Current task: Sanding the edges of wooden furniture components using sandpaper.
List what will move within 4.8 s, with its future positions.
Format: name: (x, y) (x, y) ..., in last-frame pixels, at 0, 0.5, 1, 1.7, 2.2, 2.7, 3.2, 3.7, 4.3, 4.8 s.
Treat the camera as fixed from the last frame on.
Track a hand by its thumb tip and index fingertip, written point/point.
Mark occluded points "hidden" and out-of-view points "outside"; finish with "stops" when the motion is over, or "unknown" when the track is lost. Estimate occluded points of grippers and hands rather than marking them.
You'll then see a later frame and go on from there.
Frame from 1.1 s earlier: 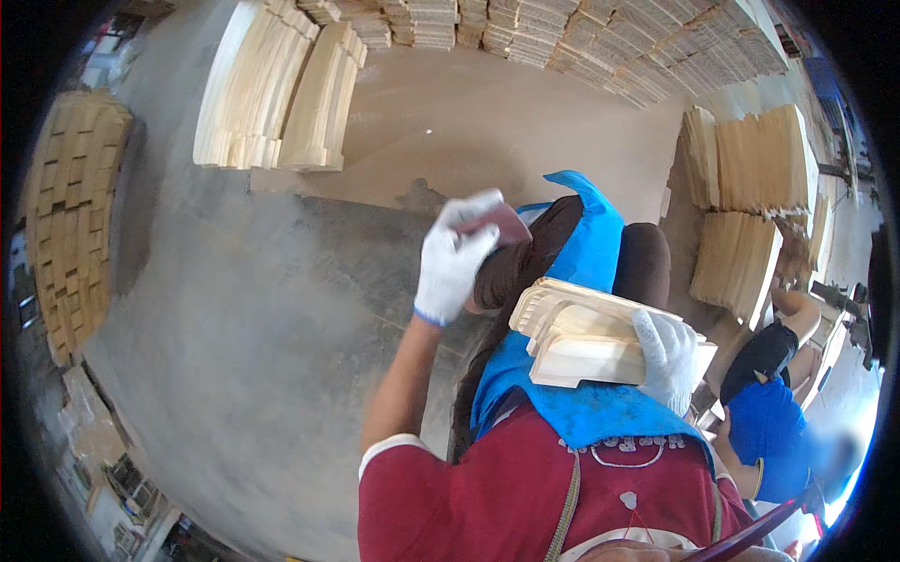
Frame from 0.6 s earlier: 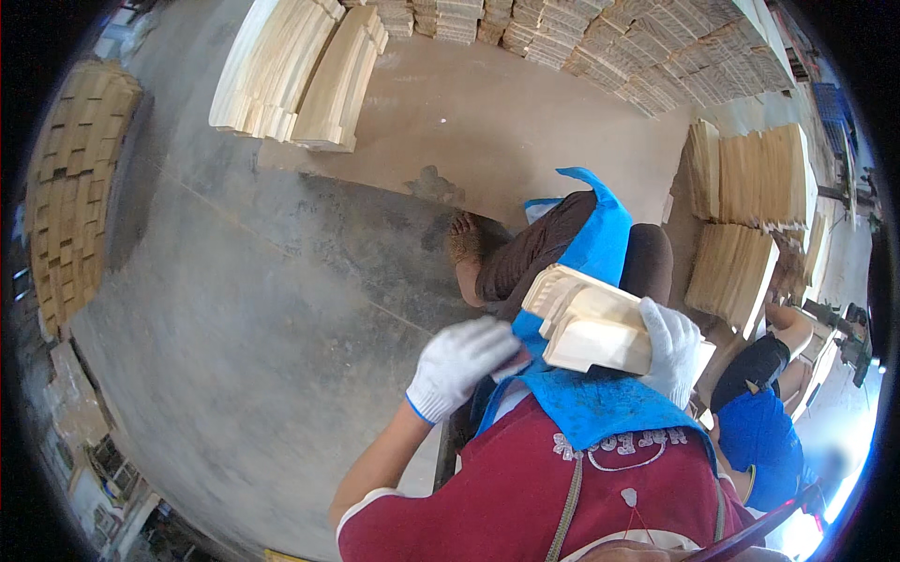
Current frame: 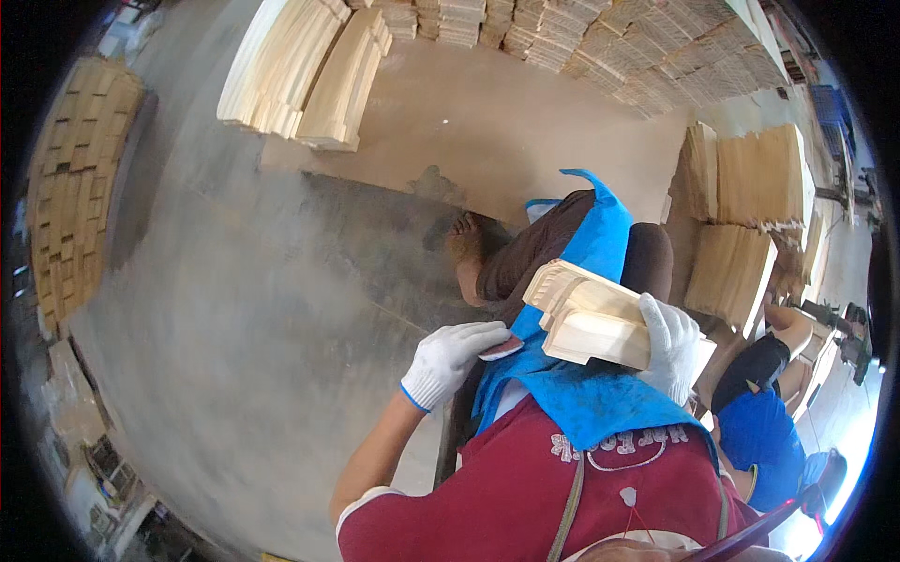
bundle of shaped wooden pieces: (602, 320) (609, 329) (606, 327) (597, 325) (609, 340) (607, 339) (603, 325) (604, 321) (669, 297) (720, 295)
reddish-brown sandpaper pad: (499, 347) (498, 287) (497, 284) (500, 373) (522, 342) (539, 275) (465, 201) (535, 136) stops
left hand: (484, 342)/(508, 317) (487, 303)/(499, 276) (485, 300)/(497, 271) (481, 371)/(504, 347) (517, 358)/(530, 326) (520, 301)/(532, 270) (463, 215)/(464, 188) (542, 330)/(529, 251) (624, 314)/(612, 220) (702, 305)/(690, 217)
right hand: (622, 359)/(647, 302) (634, 367)/(660, 314) (632, 357)/(656, 305) (623, 354)/(628, 313) (616, 387)/(647, 330) (613, 388)/(647, 334) (616, 371)/(641, 324) (603, 369)/(636, 309) (678, 346)/(709, 277) (721, 332)/(761, 281)

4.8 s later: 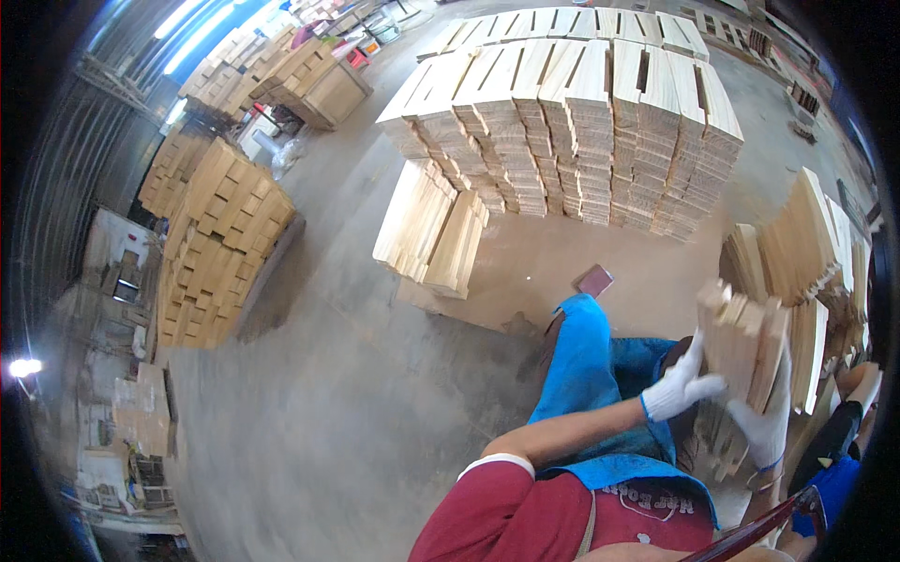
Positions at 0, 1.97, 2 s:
bundle of shaped wooden pieces: (738, 368) (599, 370) (598, 370)
left hand: (722, 383)/(704, 313) (565, 406)/(545, 351) (563, 404)/(545, 353)
right hand: (744, 400)/(776, 339) (635, 383)/(600, 353) (634, 384)/(601, 354)

